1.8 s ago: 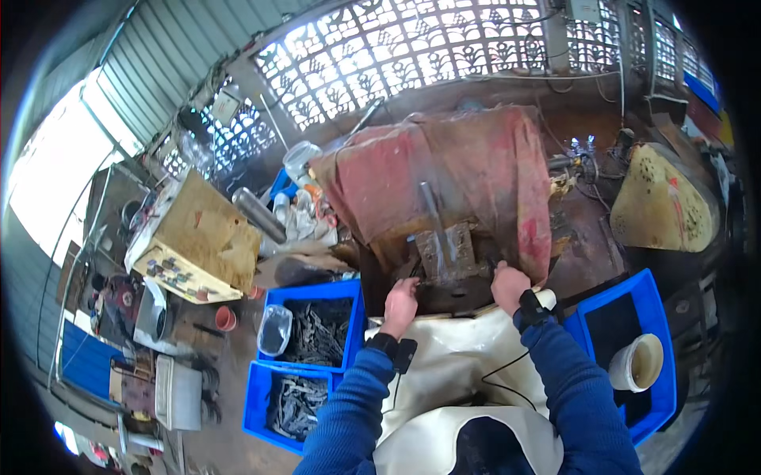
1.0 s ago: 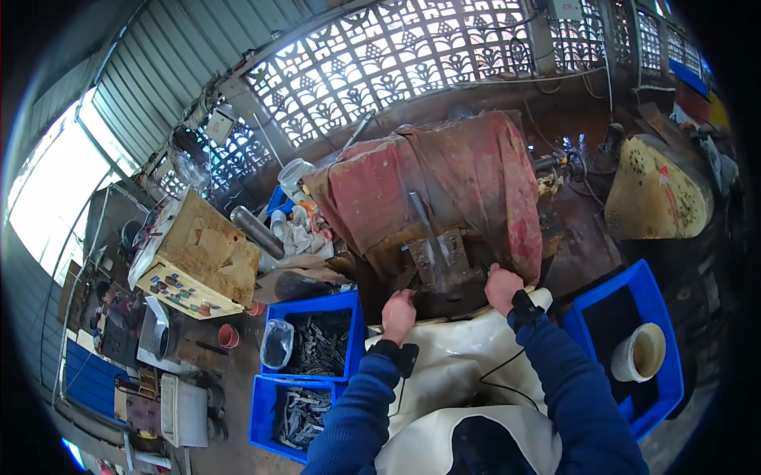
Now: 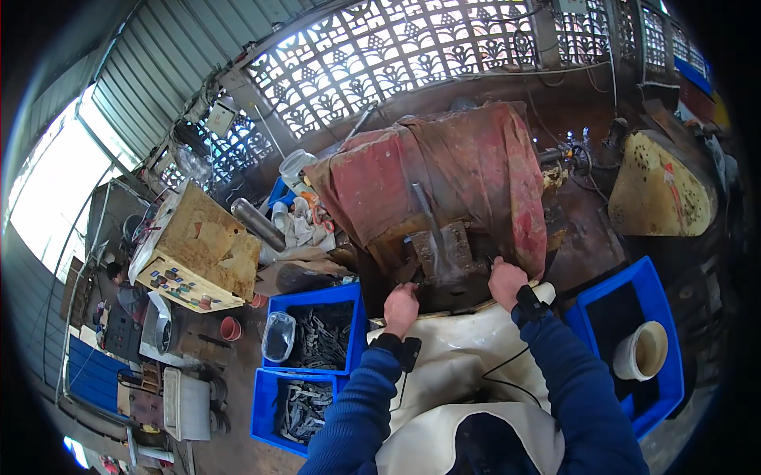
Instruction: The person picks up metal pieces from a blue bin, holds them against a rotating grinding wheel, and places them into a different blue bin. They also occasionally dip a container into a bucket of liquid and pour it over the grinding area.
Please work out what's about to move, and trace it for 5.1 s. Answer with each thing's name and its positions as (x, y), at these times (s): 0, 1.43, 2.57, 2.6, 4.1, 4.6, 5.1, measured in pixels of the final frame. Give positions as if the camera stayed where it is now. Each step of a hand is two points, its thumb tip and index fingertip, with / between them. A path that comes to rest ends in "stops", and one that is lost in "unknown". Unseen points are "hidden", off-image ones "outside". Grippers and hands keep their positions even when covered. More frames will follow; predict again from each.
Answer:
hinged metal jig with lever handle: (441, 246) (438, 244) (438, 246) (438, 246) (439, 244) (441, 248) (443, 271)
flat dark metal blade: (490, 261) (432, 175) (402, 175) (402, 174) (404, 174) (405, 176) (441, 297)
flat dark metal blade: (415, 278) (416, 282) (421, 278) (420, 278) (421, 279) (414, 278) (397, 292)
left hand: (411, 291)/(416, 288) (414, 294)/(418, 291) (417, 296)/(421, 293) (416, 296)/(421, 293) (420, 296)/(423, 294) (416, 293)/(420, 287) (383, 306)/(391, 298)
right hand: (498, 272)/(499, 270) (428, 183)/(440, 183) (407, 183)/(416, 182) (406, 183)/(416, 182) (408, 182)/(418, 181) (408, 185)/(417, 180) (445, 303)/(446, 294)

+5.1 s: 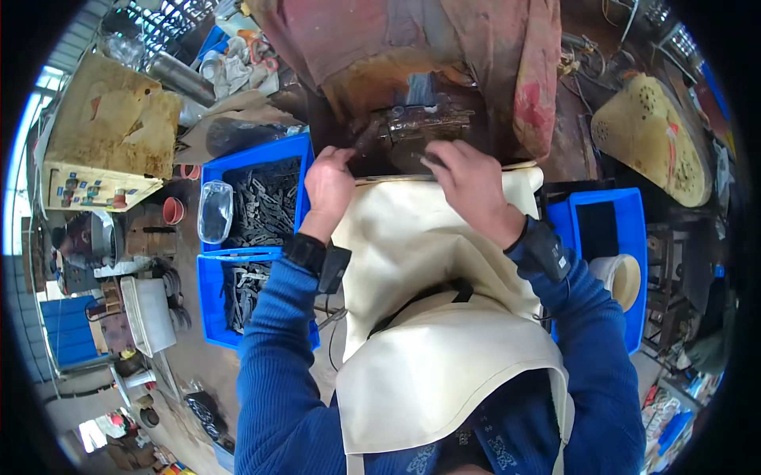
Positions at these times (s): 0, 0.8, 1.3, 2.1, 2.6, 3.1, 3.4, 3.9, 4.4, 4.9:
hinged metal jig with lever handle: (428, 123) (436, 147) (434, 148) (434, 148) (434, 148) (434, 148) (434, 148) (432, 128) (424, 96) (416, 96)
flat dark metal blade: (428, 158) (448, 228) (448, 125) (488, 114) (485, 112) (482, 112) (482, 111) (483, 111) (480, 116) (486, 110)
flat dark metal blade: (359, 145) hidden hidden (397, 116) (414, 130) (415, 131) (422, 130) hidden hidden hidden
left hand: (340, 163)/(351, 153) (380, 141)/(377, 142) (406, 141)/(400, 139) (381, 128)/(393, 116) (385, 138)/(404, 128) (383, 141)/(401, 131) (386, 161)/(405, 140) (444, 179)/(448, 159) (416, 26)/(398, 16) (345, 66)/(332, 54)
right hand: (433, 167)/(435, 154) (435, 235)/(433, 223) (434, 121)/(433, 115) (490, 127)/(489, 120) (486, 128)/(488, 127) (484, 127)/(489, 130) (484, 127)/(488, 129) (484, 126)/(488, 129) (485, 131)/(488, 132) (489, 131)/(490, 130)

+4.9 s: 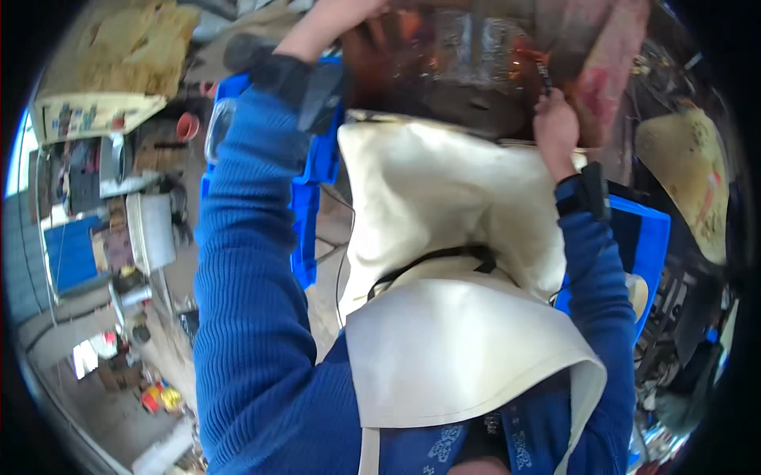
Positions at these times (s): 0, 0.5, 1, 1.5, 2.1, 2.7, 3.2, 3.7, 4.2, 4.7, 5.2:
flat dark metal blade: hidden hidden hidden hidden (283, 123) (428, 47) (433, 76) stops
left hand: outside (291, 150)/(289, 153) (302, 147)/(298, 151) (272, 133)/(264, 135) (274, 120)/(273, 110) (415, 77)/(420, 48) (415, 91)/(428, 80) (419, 90)/(427, 86) (418, 89)/(423, 88) stops

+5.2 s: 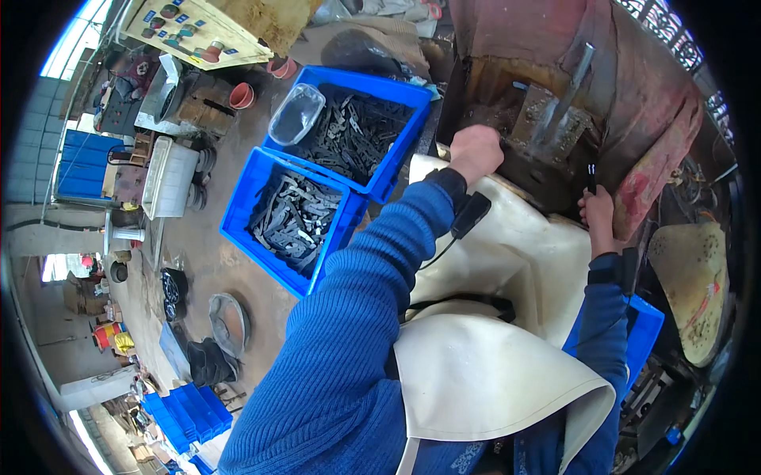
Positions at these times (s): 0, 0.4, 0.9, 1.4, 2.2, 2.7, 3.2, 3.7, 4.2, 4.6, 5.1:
flat dark metal blade: (591, 179) (624, 66) (567, 34) (571, 30) (568, 29) stops
flat dark metal blade: (507, 141) (499, 142) (490, 142) (491, 143) (492, 145) (489, 143) stops
right hand: (585, 189)/(584, 194) (615, 67)/(622, 72) (570, 44)/(578, 50) (574, 44)/(579, 50) (573, 43)/(577, 48) (572, 45)/(571, 47) (572, 45)/(572, 47) (571, 42)/(572, 46) (572, 46)/(568, 45) (566, 42)/(567, 46) (573, 46)/(568, 45)

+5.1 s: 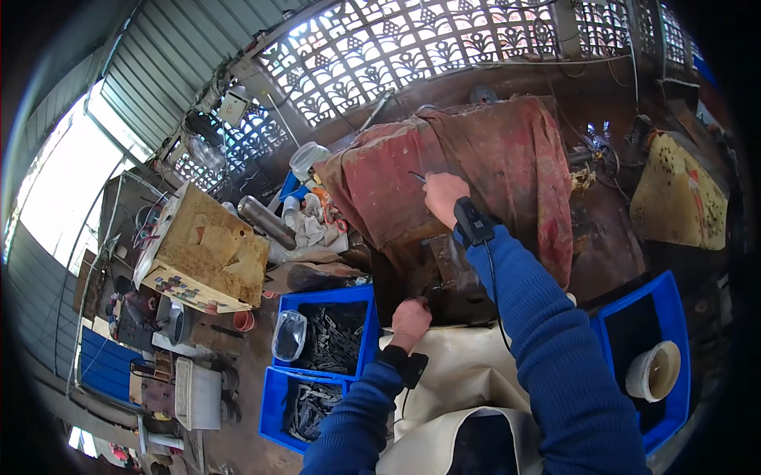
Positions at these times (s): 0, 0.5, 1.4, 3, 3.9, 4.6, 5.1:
hinged metal jig with lever handle: (452, 258) (454, 258) (472, 300) (472, 302) (471, 295) (462, 252) (461, 251)
flat dark metal blade: (419, 176) (423, 187) (464, 368) (496, 299) (466, 372) (437, 174) (454, 219)
flat dark metal blade: (427, 294) (415, 278) hidden (427, 269) (444, 283) hidden hidden
left hand: (425, 304)/(424, 301) (416, 304)/(416, 281) (430, 290)/(433, 285) (422, 287)/(427, 264) (422, 289)/(434, 278) (418, 300)/(417, 296) (424, 294)/(424, 292)
right hand: (433, 186)/(431, 186) (431, 197)/(437, 196) (472, 375)/(469, 363) (494, 318)/(491, 311) (480, 374)/(466, 356) (433, 187)/(438, 182) (455, 234)/(452, 228)

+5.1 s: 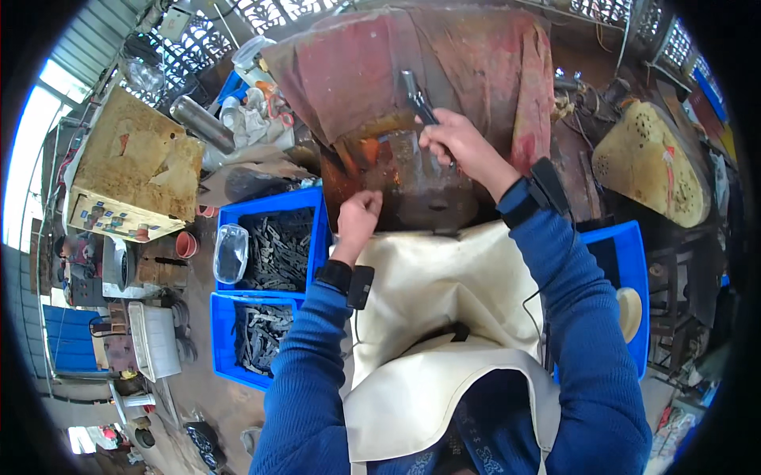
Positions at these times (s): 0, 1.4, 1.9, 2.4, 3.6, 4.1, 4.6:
flat dark metal blade: (424, 112) (416, 204) (460, 154) (477, 174) (474, 180) stops
left hand: (381, 197)/(381, 196) (405, 197)/(408, 194) (347, 219)/(350, 209) (268, 294)/(269, 292) (311, 245)/(309, 238) (313, 242)/(312, 237) (317, 218)/(313, 217)
right hand: (426, 128)/(421, 123) (416, 207)/(409, 215) (458, 174)/(453, 173) (480, 183)/(481, 171) (478, 190)/(481, 178) stops

